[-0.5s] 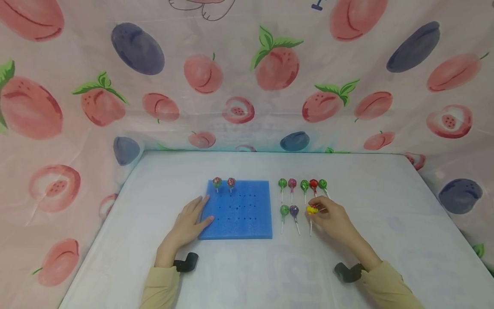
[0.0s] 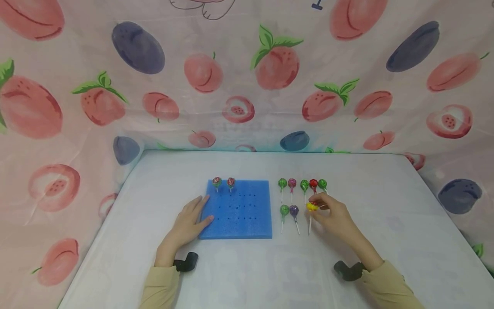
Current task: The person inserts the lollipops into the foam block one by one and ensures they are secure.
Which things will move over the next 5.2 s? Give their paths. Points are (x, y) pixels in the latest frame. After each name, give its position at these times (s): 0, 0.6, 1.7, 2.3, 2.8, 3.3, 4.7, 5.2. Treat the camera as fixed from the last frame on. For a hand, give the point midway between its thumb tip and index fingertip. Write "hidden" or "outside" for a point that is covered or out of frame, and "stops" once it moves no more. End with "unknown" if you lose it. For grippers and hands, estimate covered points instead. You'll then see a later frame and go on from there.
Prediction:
yellow lollipop: (312, 209) (307, 204) (289, 190) (271, 186) (261, 186) (254, 185) (246, 183) (245, 184)
right hand: (310, 206) (307, 201) (289, 188) (272, 184) (261, 184) (254, 182) (246, 181) (245, 182)

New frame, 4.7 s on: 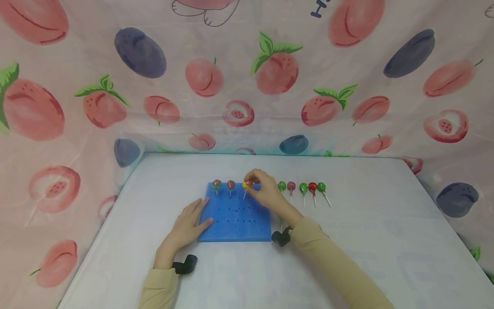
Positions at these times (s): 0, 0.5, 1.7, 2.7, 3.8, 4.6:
right hand: (247, 184) (245, 185) (245, 189) (265, 191) (289, 201) (293, 209)

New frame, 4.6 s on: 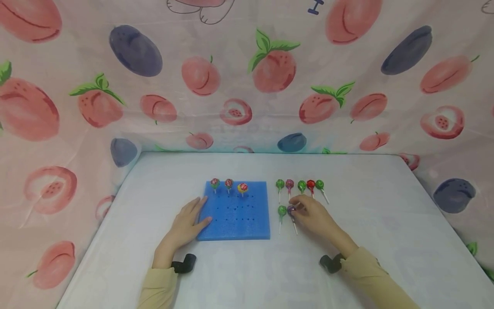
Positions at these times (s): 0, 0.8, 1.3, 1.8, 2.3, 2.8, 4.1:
purple lollipop: (291, 212) (291, 211) (291, 211) (292, 210) (293, 209) (292, 208) (276, 202)
right hand: (291, 208) (290, 210) (290, 211) (291, 209) (292, 207) (290, 206) (275, 200)

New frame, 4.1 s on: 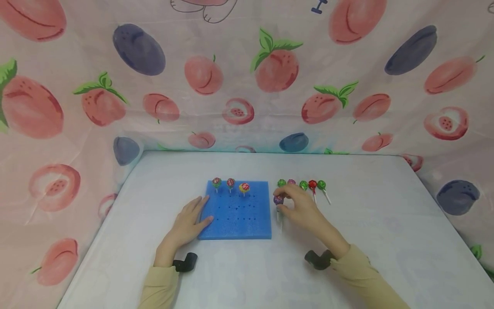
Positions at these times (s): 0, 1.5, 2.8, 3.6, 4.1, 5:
purple lollipop: (278, 202) (247, 200) (228, 197) (222, 197) stops
right hand: (277, 200) (245, 199) (227, 196) (221, 196) stops

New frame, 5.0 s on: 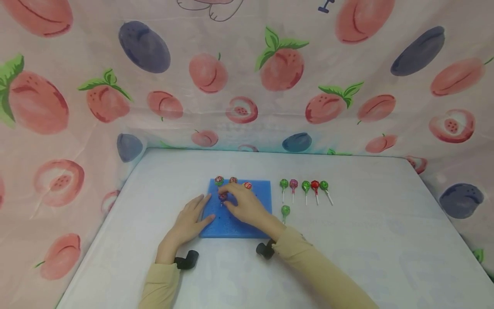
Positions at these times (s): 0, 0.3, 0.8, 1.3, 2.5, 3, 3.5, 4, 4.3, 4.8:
right hand: (222, 197) (224, 197) (228, 198) (240, 200) (283, 199) (289, 202) (288, 205) stops

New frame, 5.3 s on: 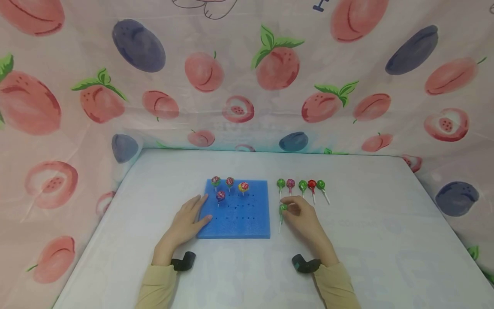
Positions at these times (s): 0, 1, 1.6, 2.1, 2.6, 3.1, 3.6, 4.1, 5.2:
light green lollipop: (283, 209) (279, 206) (268, 205) (260, 202) (251, 200) (246, 198) (244, 196) (242, 196) (241, 202)
right hand: (283, 206) (279, 203) (268, 202) (259, 199) (252, 199) (246, 196) (244, 195) (243, 196) (241, 200)

